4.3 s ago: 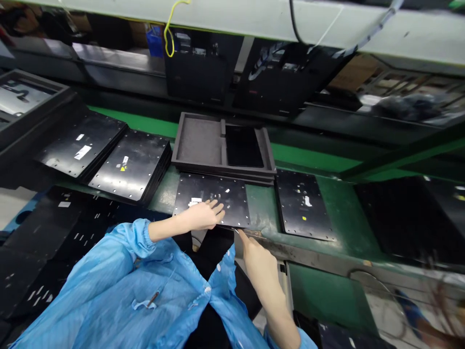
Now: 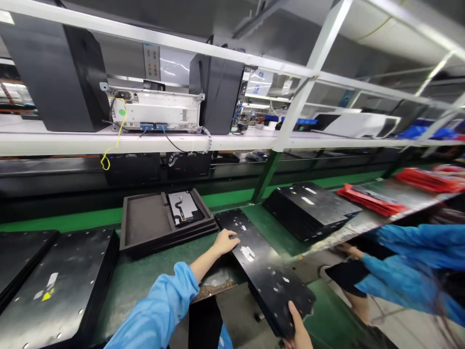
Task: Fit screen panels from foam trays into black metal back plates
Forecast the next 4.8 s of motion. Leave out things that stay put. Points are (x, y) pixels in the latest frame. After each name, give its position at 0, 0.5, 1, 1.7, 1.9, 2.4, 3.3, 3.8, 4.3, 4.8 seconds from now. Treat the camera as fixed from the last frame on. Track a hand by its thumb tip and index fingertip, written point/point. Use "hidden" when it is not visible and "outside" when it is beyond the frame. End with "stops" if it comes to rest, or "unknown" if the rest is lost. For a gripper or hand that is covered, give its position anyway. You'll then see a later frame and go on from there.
black metal back plate: (270, 281) (256, 238) (252, 236) (247, 232) (250, 233) (246, 232) (238, 229) stops
black metal back plate: (57, 286) (57, 286) (57, 286) (57, 286) (57, 286) (57, 286) (59, 337) (169, 329) (184, 278) (182, 269)
thin metal pry tool: hidden (283, 258) (267, 256) (247, 253) (221, 224) (195, 240) (114, 291) (145, 298) (173, 304) (195, 309)
left hand: (235, 237)/(238, 238) (206, 315)/(209, 302) (168, 307)/(171, 302) (166, 318)/(170, 306) (165, 317)/(171, 304) (129, 317)/(134, 300) outside/(97, 329) outside (162, 337)/(175, 307) (173, 262)/(170, 250)
right hand: (280, 324)/(275, 297) (271, 253)/(274, 260) unknown

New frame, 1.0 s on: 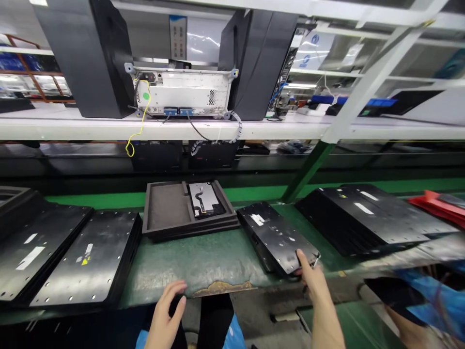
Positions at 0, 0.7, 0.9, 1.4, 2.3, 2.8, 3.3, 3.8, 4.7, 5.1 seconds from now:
black metal back plate: (279, 237) (273, 232) (276, 234) (273, 233) (266, 230) stops
black metal back plate: (91, 256) (91, 256) (91, 256) (91, 256) (92, 300) (184, 315) (201, 271) (200, 260) stops
thin metal pry tool: (299, 265) (273, 257) (244, 221) (215, 234) (136, 271) (163, 282) (189, 293) (211, 302) (221, 301) (221, 300)
left hand: (184, 297)/(187, 290) (182, 307)/(186, 295) (181, 306)/(187, 295) (147, 299)/(153, 284) (115, 338)/(121, 302) outside (178, 320)/(191, 296) (191, 253)/(188, 240) (198, 252)/(193, 238) (199, 254)/(193, 239)

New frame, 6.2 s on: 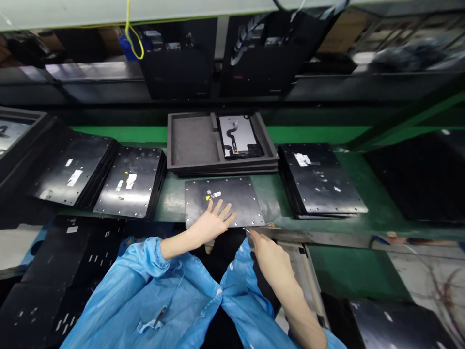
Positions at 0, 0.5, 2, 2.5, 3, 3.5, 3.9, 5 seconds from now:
black metal back plate: (222, 203) (228, 193) (221, 205) (228, 203) (231, 206) (233, 205) (229, 206) hidden
screen panel with flex cable: hidden hidden (260, 197) (235, 179) (212, 161) (190, 144) stops
thin metal pry tool: (248, 233) (218, 227) (292, 195) (265, 177) (235, 157) (202, 133) (271, 212) hidden
left hand: (225, 228)/(234, 214) (222, 212)/(232, 203) (227, 234)/(226, 214) (223, 231)/(225, 213) (224, 231)/(225, 214) (225, 233)/(225, 215) (193, 226)/(183, 211) (271, 231)/(273, 211)
right hand: (259, 242)/(250, 234) (223, 222)/(220, 211) (268, 200)/(266, 201) unknown

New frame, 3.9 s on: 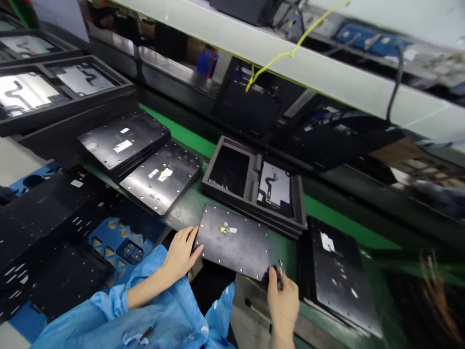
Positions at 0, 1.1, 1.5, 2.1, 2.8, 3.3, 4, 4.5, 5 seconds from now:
black metal back plate: (232, 240) hidden hidden (346, 267) stops
black metal back plate: (162, 175) (162, 175) (162, 175) (162, 175) (160, 198) (208, 256) (263, 252) (258, 247) (258, 248)
thin metal pry tool: (280, 274) hidden hidden hidden hidden hidden (255, 300) (264, 293) (263, 292)
left hand: (201, 245)/(199, 224) (289, 300)/(295, 279) (220, 268)/(230, 255) (204, 246)/(214, 239) (156, 236)/(165, 220) (177, 274)/(190, 274) (247, 247)/(253, 237) (284, 250)/(283, 234) (284, 249)/(281, 233)

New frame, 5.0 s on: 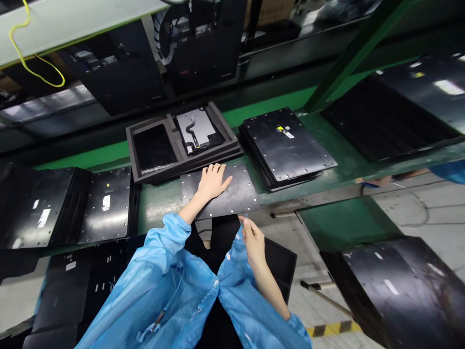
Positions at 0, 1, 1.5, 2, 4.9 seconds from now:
black metal back plate: (219, 191) (217, 193) (217, 193) (212, 193) (207, 207)
left hand: (231, 177)/(225, 166) (230, 178)/(225, 166) (223, 219)/(227, 197) (216, 205)/(221, 194) (200, 223)/(202, 210)

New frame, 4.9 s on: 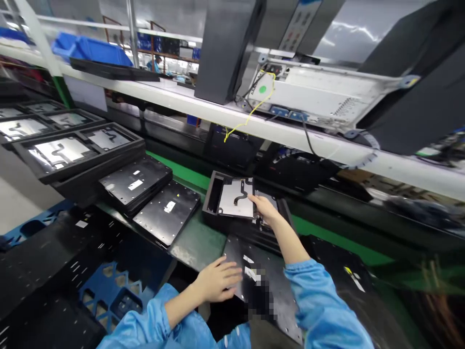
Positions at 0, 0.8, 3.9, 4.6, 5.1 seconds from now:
black metal back plate: (260, 283) (261, 272) (362, 288) stops
black metal back plate: (168, 211) (168, 211) (170, 212) (163, 267) (234, 296)
screen panel with flex cable: (236, 199) (225, 198) stops
thin metal pry tool: hidden (328, 305) (268, 334) hidden hidden
left hand: (235, 291)/(242, 280) (231, 284)/(240, 268) (173, 242)/(173, 223) (161, 306)/(168, 288) (203, 300)/(212, 289)
right hand: (246, 190)/(247, 202) (309, 283)/(306, 281) (262, 305)/(258, 311) (184, 256)/(180, 262) unknown

